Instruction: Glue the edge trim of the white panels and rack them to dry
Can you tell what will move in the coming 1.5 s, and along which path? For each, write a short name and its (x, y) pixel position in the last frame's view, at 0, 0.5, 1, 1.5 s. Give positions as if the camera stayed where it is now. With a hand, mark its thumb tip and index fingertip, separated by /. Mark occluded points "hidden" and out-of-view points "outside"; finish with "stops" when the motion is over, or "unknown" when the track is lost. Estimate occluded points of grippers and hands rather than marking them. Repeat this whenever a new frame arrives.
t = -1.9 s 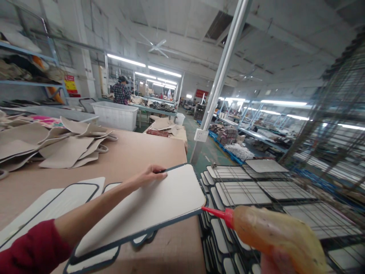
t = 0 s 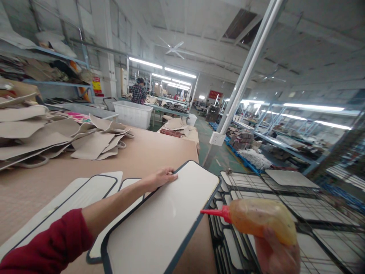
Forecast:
glue squeeze bottle with red nozzle: (258, 218) (257, 222) (257, 227) (256, 231)
white panel with dark edge trim: (163, 221) (169, 216) (175, 212) hidden
left hand: (183, 177)/(177, 176) (185, 173)/(180, 172) (187, 169)/(183, 169) unknown
right hand: (263, 221)/(273, 212) (263, 226)/(269, 216) (261, 231)/(268, 213) (260, 239)/(270, 219)

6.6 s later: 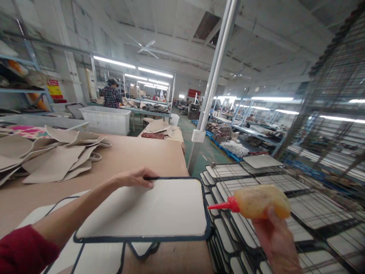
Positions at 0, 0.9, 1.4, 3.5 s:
glue squeeze bottle with red nozzle: (257, 202) (261, 208) (264, 215) (255, 213)
white panel with dark edge trim: (148, 209) (147, 222) (145, 219) (148, 220)
left hand: (155, 187)/(160, 183) (153, 192)/(160, 192) (152, 192)/(160, 191) (151, 196)/(159, 193)
right hand: (267, 200)/(264, 191) (273, 213)/(259, 186) (275, 220)/(257, 192) (258, 215)/(275, 208)

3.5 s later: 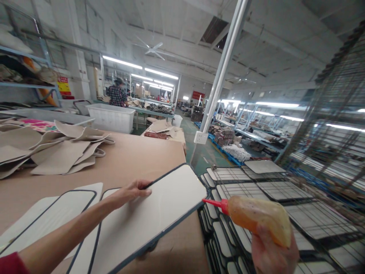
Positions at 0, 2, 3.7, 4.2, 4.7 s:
glue squeeze bottle with red nozzle: (255, 217) (239, 219) (234, 227) (227, 192) (211, 204)
white panel with dark edge trim: (148, 217) (159, 215) (172, 195) (172, 199) (174, 199)
left hand: (152, 193)/(160, 191) (163, 189)/(167, 185) (173, 178)/(172, 177) (170, 178)/(173, 175) (169, 186)/(180, 178)
right hand: (258, 218)/(275, 213) (239, 222)/(249, 210) (232, 233)/(242, 210) (229, 193)/(238, 187) (212, 210)/(224, 198)

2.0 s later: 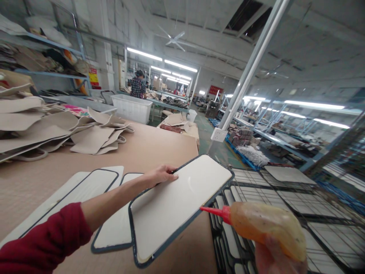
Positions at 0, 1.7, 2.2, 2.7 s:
glue squeeze bottle with red nozzle: (263, 226) (254, 232) (250, 195) (229, 204)
white panel with dark edge trim: (177, 204) (189, 187) (188, 192) (190, 192)
left hand: (182, 180)/(184, 177) (191, 171)/(189, 170) (187, 172)/(189, 169) (187, 179)/(197, 173)
right hand: (264, 229)/(276, 218) (254, 238)/(265, 216) (254, 197)/(263, 192) (231, 210)/(244, 201)

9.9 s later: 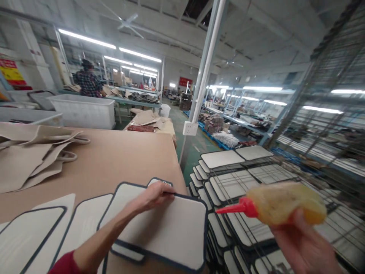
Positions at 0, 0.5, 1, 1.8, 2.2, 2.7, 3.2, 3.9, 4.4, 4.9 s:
glue squeeze bottle with red nozzle: (282, 204) (332, 250) (348, 269) (321, 238) (305, 232) (321, 257) (325, 269) (291, 248) (269, 231) (262, 227)
white panel with dark edge trim: (159, 227) outside outside outside (154, 268) (153, 263) (148, 261) (142, 242) (130, 225) (131, 227)
left hand: (171, 198)/(170, 203) (203, 247)/(206, 246) (210, 271)/(208, 259) (191, 226)/(179, 224) (183, 213)/(171, 215) (179, 208)/(170, 209) (174, 207)/(163, 209) (162, 196)/(155, 199) (154, 186)/(147, 190) (150, 182)/(147, 185)
right hand: (291, 205)/(287, 193) outside/(310, 203) outside/(313, 204) (341, 247)/(325, 201) (321, 241)/(304, 204) outside/(310, 214) outside/(304, 222) (296, 258)/(281, 215) (271, 238)/(271, 214) unknown

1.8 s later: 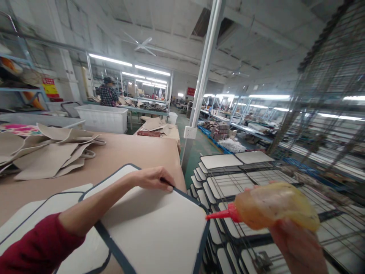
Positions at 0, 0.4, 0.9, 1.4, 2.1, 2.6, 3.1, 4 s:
glue squeeze bottle with red nozzle: (271, 207) (264, 206) (264, 215) (263, 221) (251, 216) (239, 208) (233, 204) (223, 197)
white panel with dark edge trim: (149, 225) (149, 221) (148, 219) (145, 218) (142, 208) (135, 197) (135, 202) (135, 213)
left hand: (175, 193)/(169, 196) (172, 189)/(164, 192) (170, 185)/(164, 188) (166, 184)/(159, 187) (159, 177)/(154, 181) (154, 171)/(149, 175) (151, 170)/(149, 175) (151, 174)/(148, 180)
right hand: (277, 208)/(280, 182) (270, 209)/(268, 187) (270, 220)/(266, 190) (269, 225)/(259, 195) (250, 220)/(250, 196) (239, 212)/(244, 196) unknown

